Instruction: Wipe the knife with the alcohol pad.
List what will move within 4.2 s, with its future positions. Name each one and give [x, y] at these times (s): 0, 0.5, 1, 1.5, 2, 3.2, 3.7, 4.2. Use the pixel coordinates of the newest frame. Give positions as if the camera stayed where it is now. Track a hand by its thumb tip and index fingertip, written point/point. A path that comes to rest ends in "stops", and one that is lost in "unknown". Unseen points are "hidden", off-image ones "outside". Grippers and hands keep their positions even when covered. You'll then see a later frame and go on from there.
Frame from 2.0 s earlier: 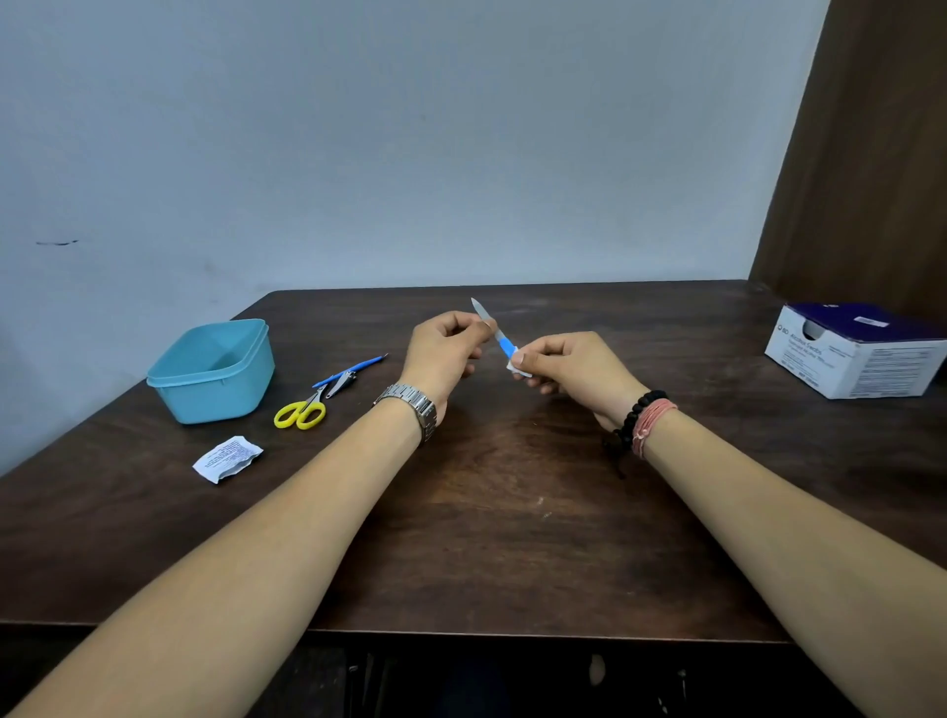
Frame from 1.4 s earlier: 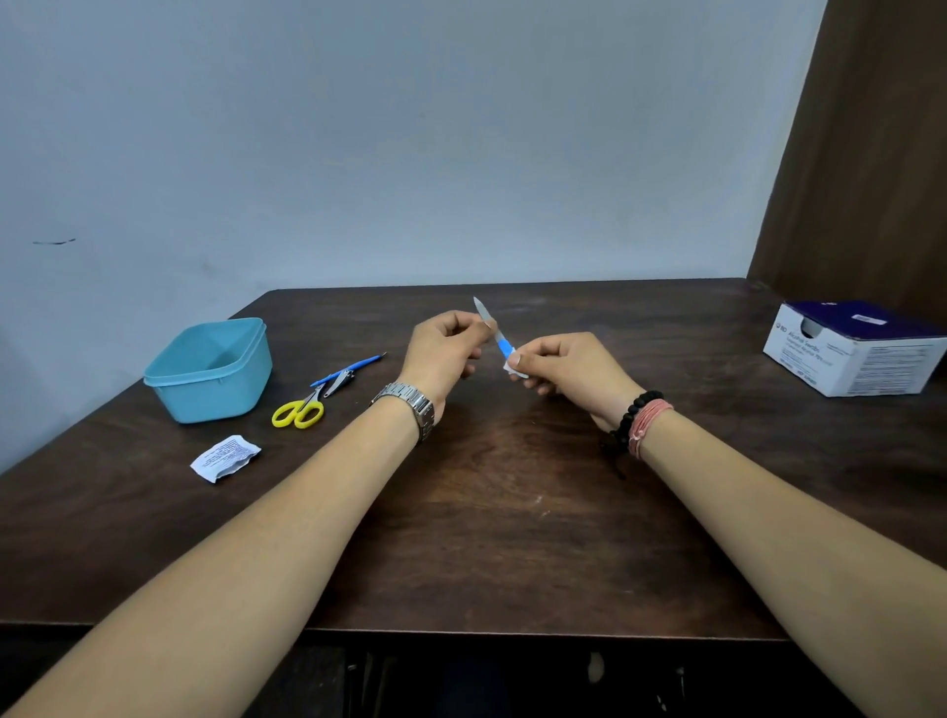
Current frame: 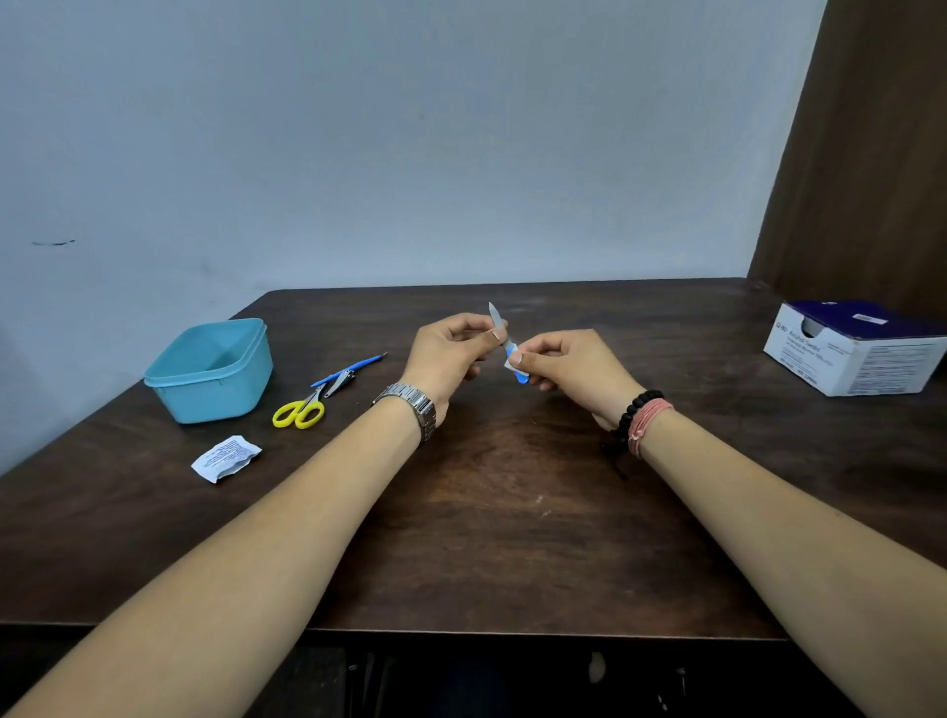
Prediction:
small blue-handled knife: [507, 342] [501, 336] [511, 334] [505, 336] [507, 334] [518, 352] stops
left hand: [505, 329]/[504, 326] [499, 327]/[500, 322] [502, 338]/[505, 321] [495, 345]/[516, 335] [496, 344]/[518, 331] [514, 357]/[516, 343] [509, 363]/[520, 350] [505, 359]/[516, 351]
right hand: [510, 355]/[510, 360] [510, 361]/[510, 365] [512, 352]/[512, 359] [508, 355]/[509, 358] [510, 356]/[512, 361] [528, 346]/[534, 348] [529, 343]/[532, 341] [532, 345]/[523, 348]

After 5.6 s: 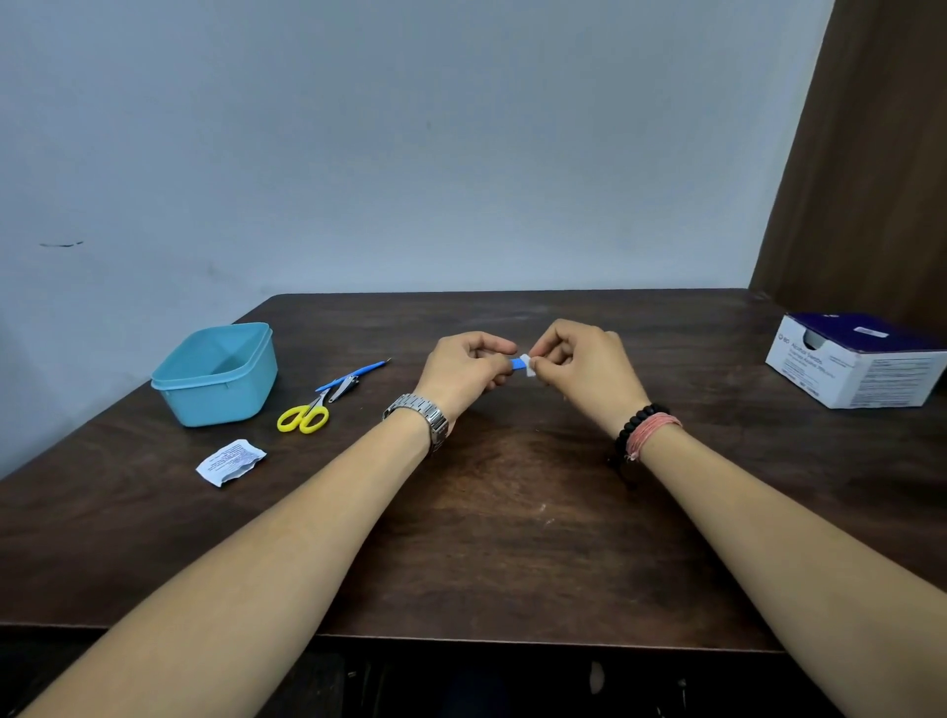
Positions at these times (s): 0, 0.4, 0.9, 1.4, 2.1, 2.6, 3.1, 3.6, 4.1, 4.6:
small blue-handled knife: [525, 363] [522, 361] [519, 357] [519, 356] [520, 354] [527, 340] stops
white alcohol pad: [528, 364] [529, 356] [547, 344] [554, 350] [560, 350] [544, 349] [526, 357] stops
right hand: [537, 360]/[536, 363] [538, 352]/[539, 356] [553, 336]/[559, 343] [562, 342]/[565, 349] [570, 344]/[571, 350] [550, 345]/[549, 345] [531, 360]/[527, 351] stops

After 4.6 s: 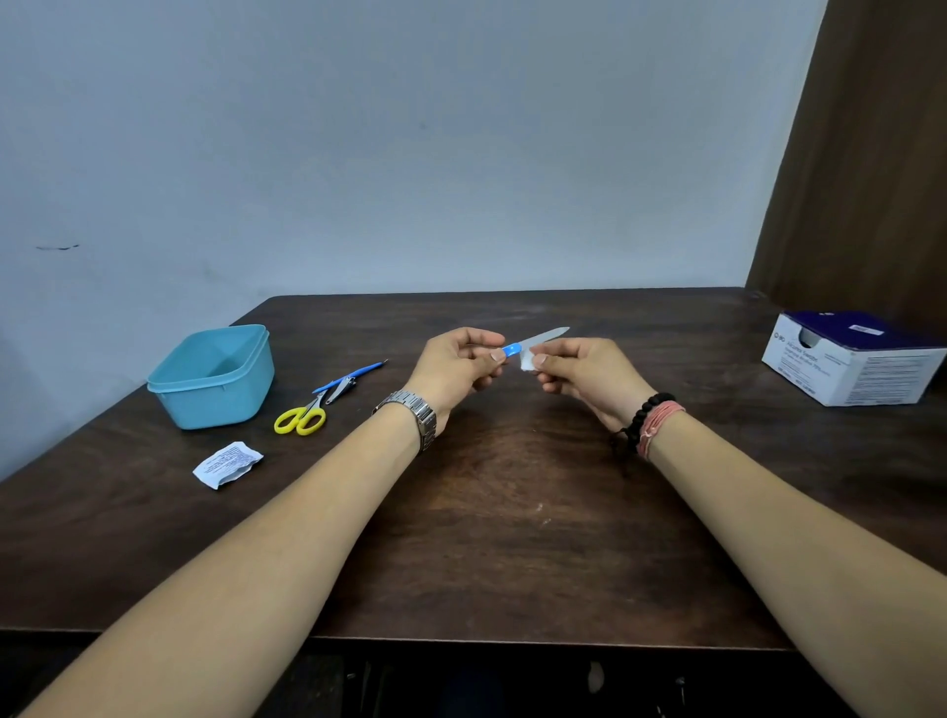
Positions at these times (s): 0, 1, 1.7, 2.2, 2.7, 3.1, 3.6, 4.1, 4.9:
white alcohol pad: [528, 360] [539, 337] [532, 346] [520, 359] [537, 353] [559, 346] [517, 358] [547, 347] [541, 349]
right hand: [533, 361]/[528, 357] [546, 340]/[542, 334] [544, 340]/[537, 340] [524, 359]/[531, 359] [540, 348]/[548, 356] [560, 339]/[569, 350] [518, 357]/[529, 359] [548, 340]/[560, 349] [543, 344]/[556, 352]

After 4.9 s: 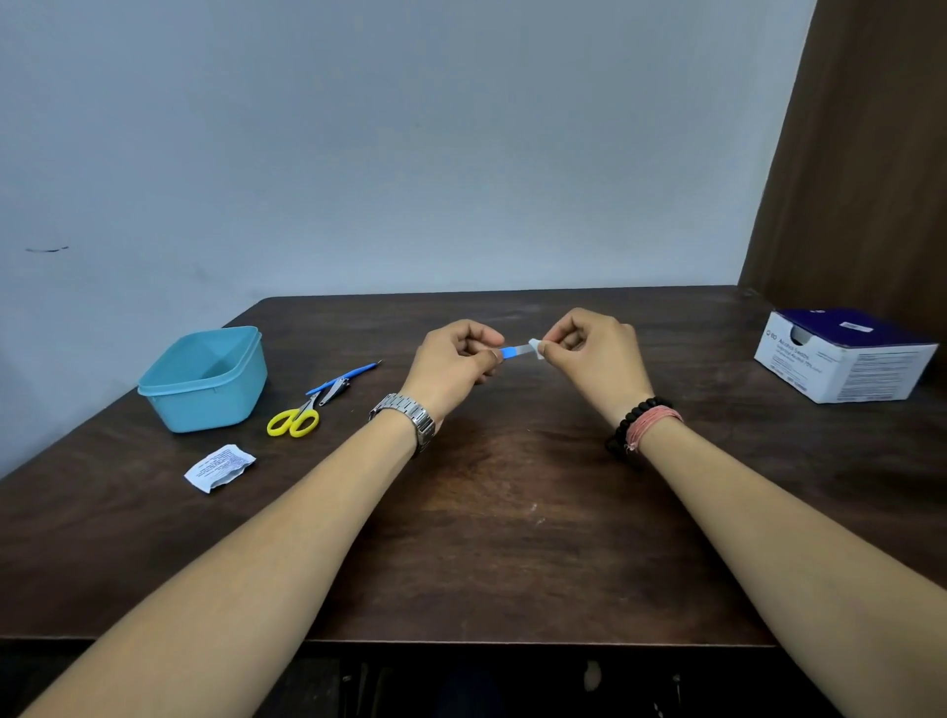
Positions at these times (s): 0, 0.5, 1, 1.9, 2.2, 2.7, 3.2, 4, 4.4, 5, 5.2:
small blue-handled knife: [518, 351] [518, 343] [515, 340] [493, 333] [504, 353] [519, 359] stops
white alcohol pad: [536, 348] [559, 335] [531, 332] [511, 349] [519, 344] [522, 350] [520, 353] [521, 351] [526, 338] stops
left hand: [498, 352]/[501, 344] [494, 349]/[496, 338] [491, 348]/[492, 340] [491, 334]/[502, 328] [502, 350]/[513, 343] [516, 368]/[514, 319] [512, 367]/[515, 317] [516, 361]/[502, 321] [516, 370]/[504, 329] [512, 364]/[500, 325] [511, 365]/[499, 326]
right hand: [538, 343]/[551, 351] [564, 330]/[570, 337] [539, 343]/[532, 335] [522, 344]/[514, 345] [532, 340]/[527, 342] [527, 339]/[538, 346] [522, 344]/[536, 352] [527, 352]/[523, 346] [535, 343]/[526, 338] stops

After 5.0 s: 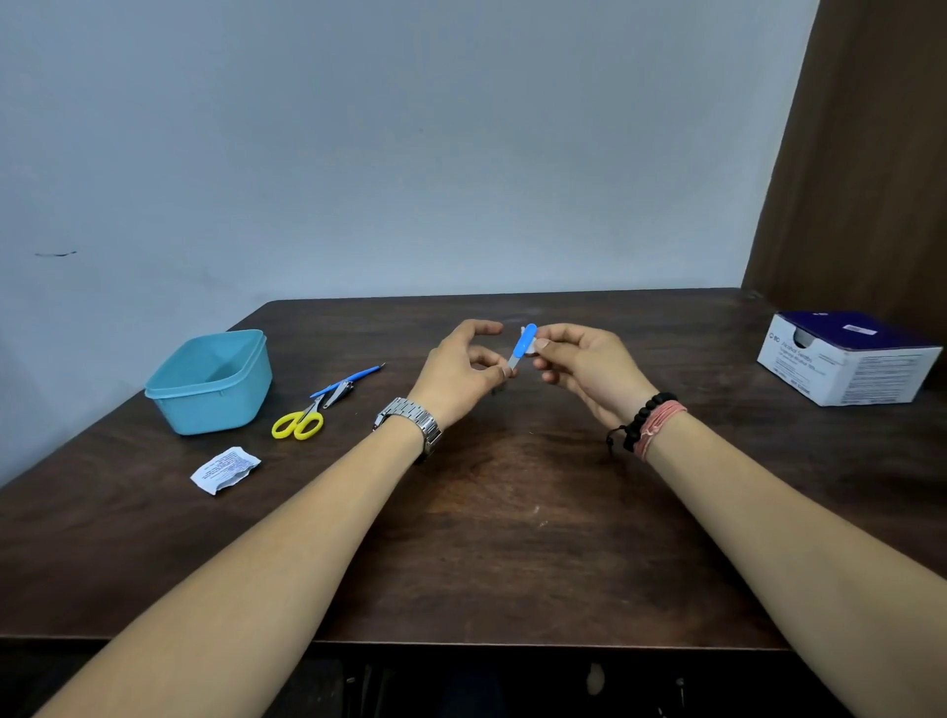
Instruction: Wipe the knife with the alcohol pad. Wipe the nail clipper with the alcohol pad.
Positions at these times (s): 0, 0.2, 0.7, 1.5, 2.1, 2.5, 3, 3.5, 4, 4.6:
small blue-handled knife: [513, 360] [514, 360] [483, 349] [217, 359] hidden hidden hidden hidden hidden hidden
white alcohol pad: [530, 342] [533, 337] [535, 338] [516, 353] [508, 361] [508, 364] [511, 362] [509, 373] stops
metal nail clipper: [337, 392] [337, 392] [337, 392] [337, 392] [337, 392] [346, 390] [437, 353] [499, 369] stops
left hand: [514, 368]/[502, 329] [513, 368]/[501, 330] [482, 355]/[479, 325] [199, 354]/[222, 348] [303, 342]/[315, 338] [351, 386]/[343, 374] [437, 353]/[445, 346] [497, 365]/[496, 355] [490, 362]/[489, 347] [492, 364]/[494, 346]
right hand: [535, 344]/[527, 339] [538, 341]/[530, 335] [537, 341]/[533, 331] [522, 357]/[515, 343] [516, 359]/[508, 351] [511, 371]/[504, 351] [513, 362]/[508, 355] [509, 374]/[508, 374] [507, 369]/[497, 368] [510, 369]/[503, 366]

